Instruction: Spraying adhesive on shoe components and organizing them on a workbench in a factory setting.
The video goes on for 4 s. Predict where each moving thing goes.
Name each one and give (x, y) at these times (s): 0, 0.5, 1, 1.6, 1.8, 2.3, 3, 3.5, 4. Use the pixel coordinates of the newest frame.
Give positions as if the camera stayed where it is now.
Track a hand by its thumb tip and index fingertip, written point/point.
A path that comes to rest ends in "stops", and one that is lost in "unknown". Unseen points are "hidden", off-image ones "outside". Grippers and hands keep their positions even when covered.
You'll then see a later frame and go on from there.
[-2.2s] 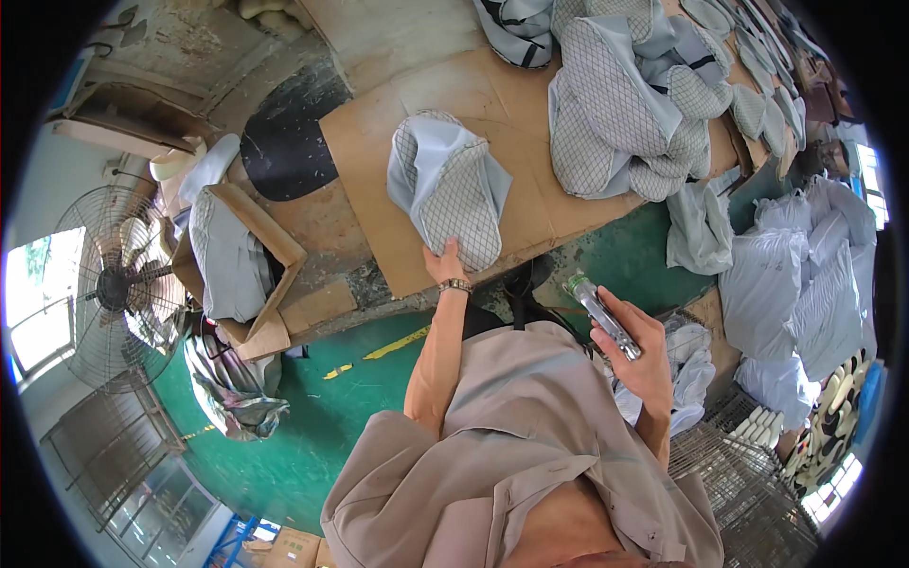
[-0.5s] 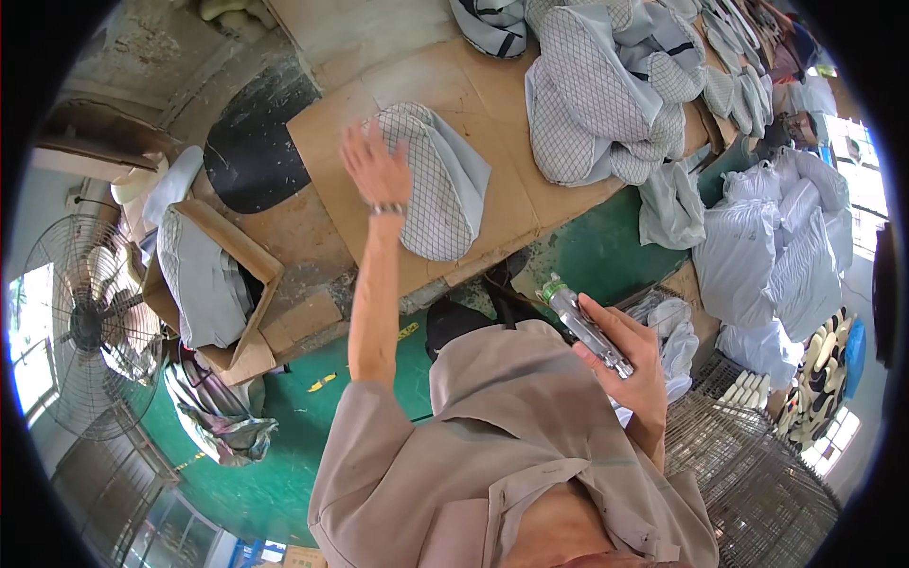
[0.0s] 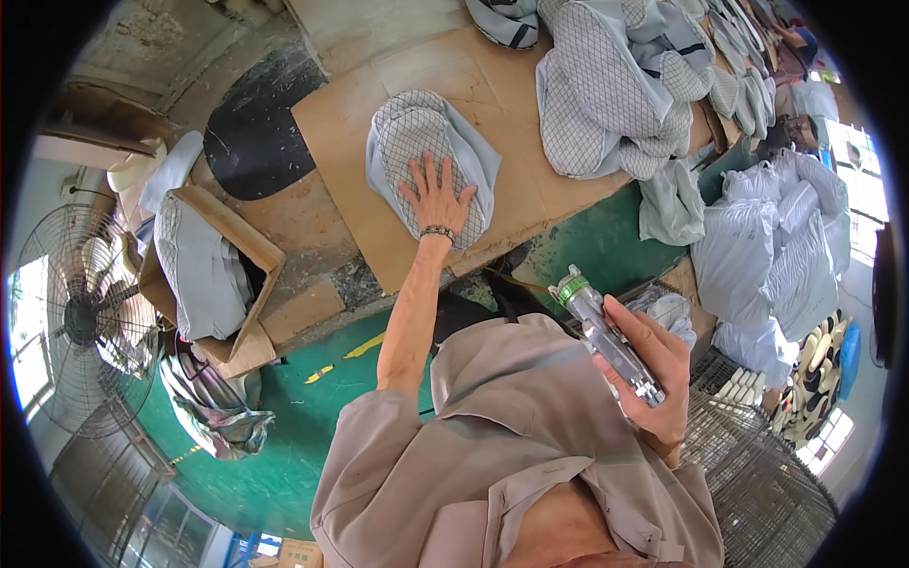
metal spray gun with green collar: (608, 338) (621, 366) (629, 398) (641, 413) (637, 416) (644, 415) (667, 403) (654, 424) (676, 426)
left hand: (472, 189)/(446, 160) (475, 228)/(457, 200) (472, 251)/(456, 224) (418, 325)/(415, 327) (418, 343)/(420, 349) (420, 321)/(422, 322) (398, 254)/(395, 247) (401, 240)/(398, 235) (412, 230)/(408, 233)
right hand: (603, 359)/(611, 300) (604, 391)/(628, 331) (612, 420)/(632, 364) (636, 427)/(645, 384) (639, 428)/(648, 381) (640, 430)/(642, 394) (654, 420)/(673, 374) (653, 450)/(658, 404) (667, 443)/(684, 395)

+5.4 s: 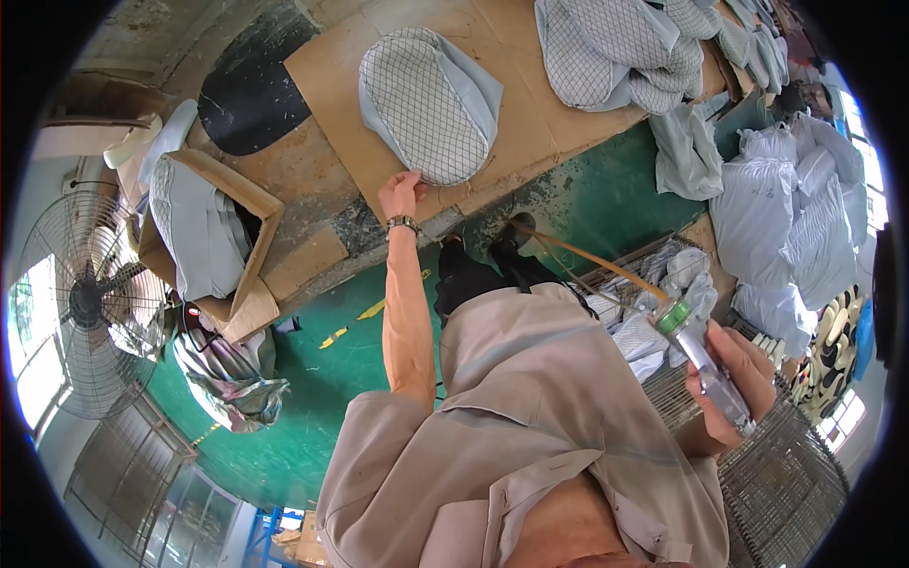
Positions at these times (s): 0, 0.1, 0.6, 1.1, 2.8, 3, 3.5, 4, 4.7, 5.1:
metal spray gun with green collar: (704, 366) (712, 372) (695, 373) (682, 333) (674, 268) (672, 267) (667, 261) (662, 256) (668, 300) (661, 325)
grey shoe upper with quilted sole: (429, 106) (429, 106) (428, 104) (351, 49) (222, 69) stops
left hand: (415, 169)/(414, 174) (417, 167)/(416, 172) (415, 166)/(413, 170) (268, 58)/(268, 55) (441, 96)/(423, 79) (405, 30)/(391, 18) (424, 67)/(420, 37) (469, 123)/(446, 91) (481, 146)/(459, 117) (464, 191)/(457, 177)
right hand: (697, 378)/(719, 320) (698, 386)/(721, 325) (688, 405)/(704, 340) (674, 364)/(688, 297) (666, 297)/(677, 226) (666, 295)/(675, 224) (662, 290)/(671, 223) (657, 289)/(668, 209) (649, 333)/(673, 256) (643, 349)/(670, 277)

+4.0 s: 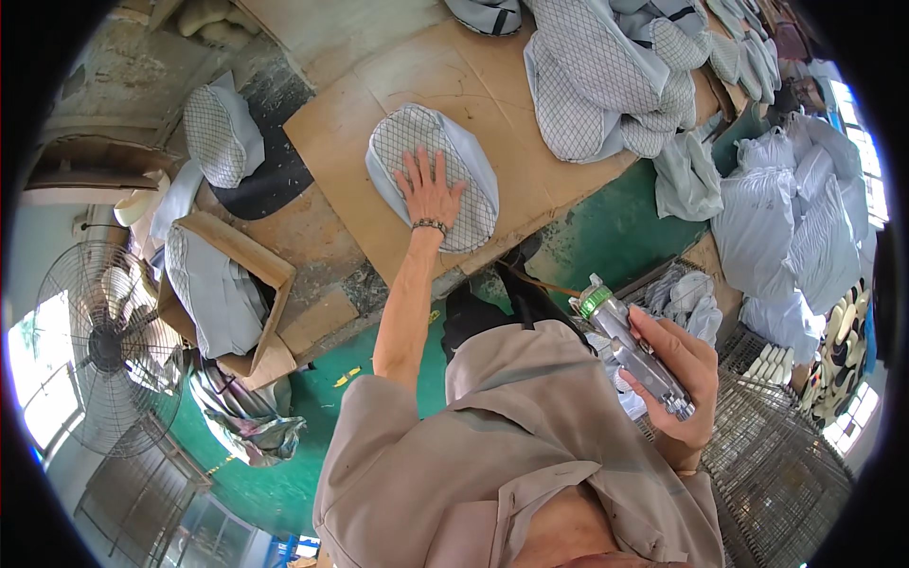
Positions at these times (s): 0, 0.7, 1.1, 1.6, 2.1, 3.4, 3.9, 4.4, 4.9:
metal spray gun with green collar: (632, 348) (630, 389) (627, 405) (654, 404) (658, 418) (689, 400) (695, 406) (688, 416) (693, 400)
left hand: (464, 183)/(440, 153) (477, 207)/(455, 179) (462, 257)/(455, 244) (434, 307)/(436, 315) (441, 326)/(445, 331) (440, 315)/(443, 320) (437, 281)/(444, 281) (449, 252)/(452, 249) (446, 249)/(446, 251)
right hand: (628, 374)/(639, 307) (617, 414)/(640, 350) (614, 424)/(639, 364) (644, 419)/(664, 369) (656, 431)/(667, 383) (680, 421)/(695, 368) (689, 430)/(701, 378) (680, 439)/(690, 384) (687, 410)/(707, 362)

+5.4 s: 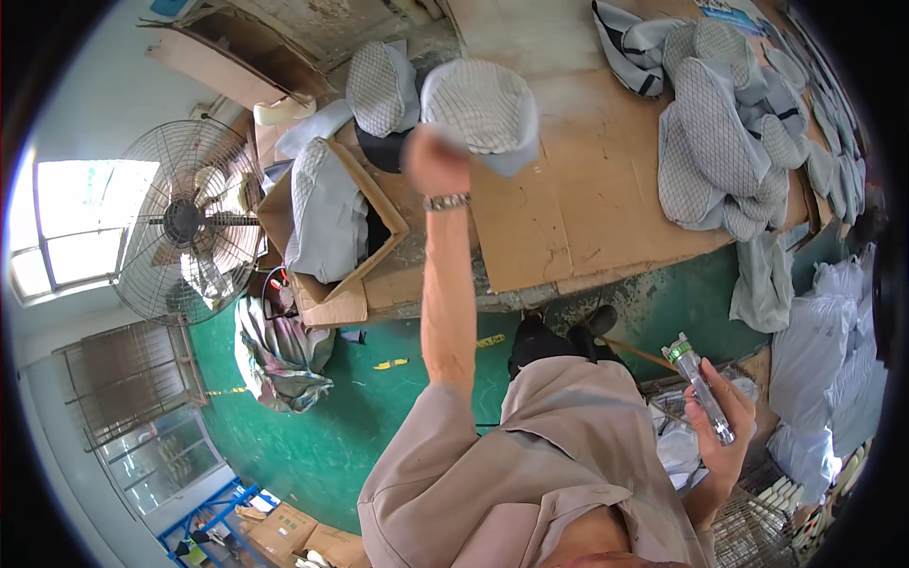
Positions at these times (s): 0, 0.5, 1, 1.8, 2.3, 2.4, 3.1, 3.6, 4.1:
metal spray gun with green collar: (699, 388) (657, 360) (628, 256) (618, 201) stops
grey shoe upper with quilted sole: (480, 114) (418, 69) (425, 52) stops
stack of nested grey shoe uppers: (325, 213) (325, 213) (328, 213) (285, 180) (469, 133) (477, 126) (531, 158) (543, 169) (545, 191)
left hand: (430, 133)/(434, 120) (400, 114)/(382, 108) (329, 226)/(296, 227) (278, 222)/(264, 217) (451, 190)/(433, 162) (462, 189)/(440, 162) (566, 256)/(498, 191) (479, 214)/(506, 210) (498, 179)/(508, 179)
right hand: (692, 406)/(707, 362) (652, 376)/(659, 332) (628, 270)/(636, 232) (583, 244)/(590, 203) (557, 203)/(586, 151) (549, 216)/(574, 162) (570, 181)/(564, 150) (618, 160)/(591, 133) (620, 182)/(583, 143)

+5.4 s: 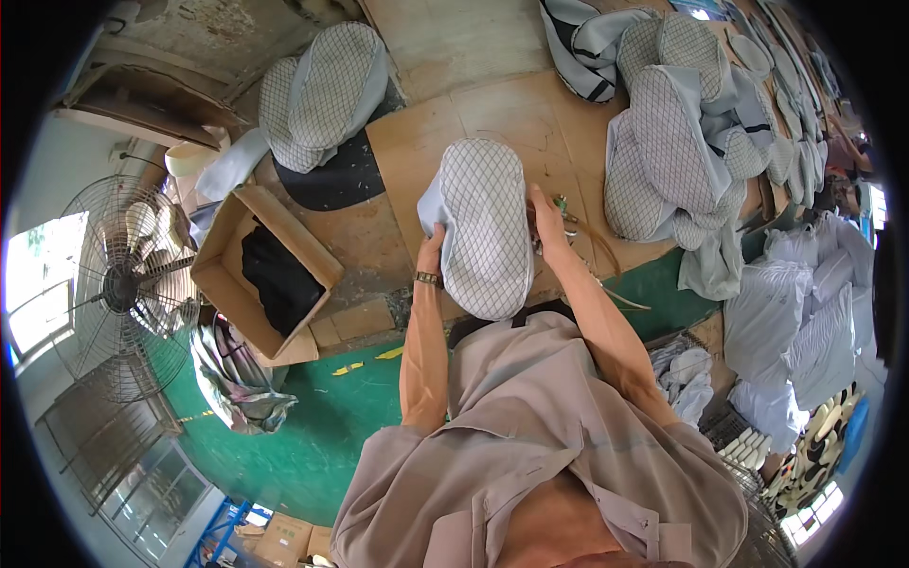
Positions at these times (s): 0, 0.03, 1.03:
right hand: (529, 189)/(519, 194) (526, 192)/(520, 196) (508, 255)/(547, 216)

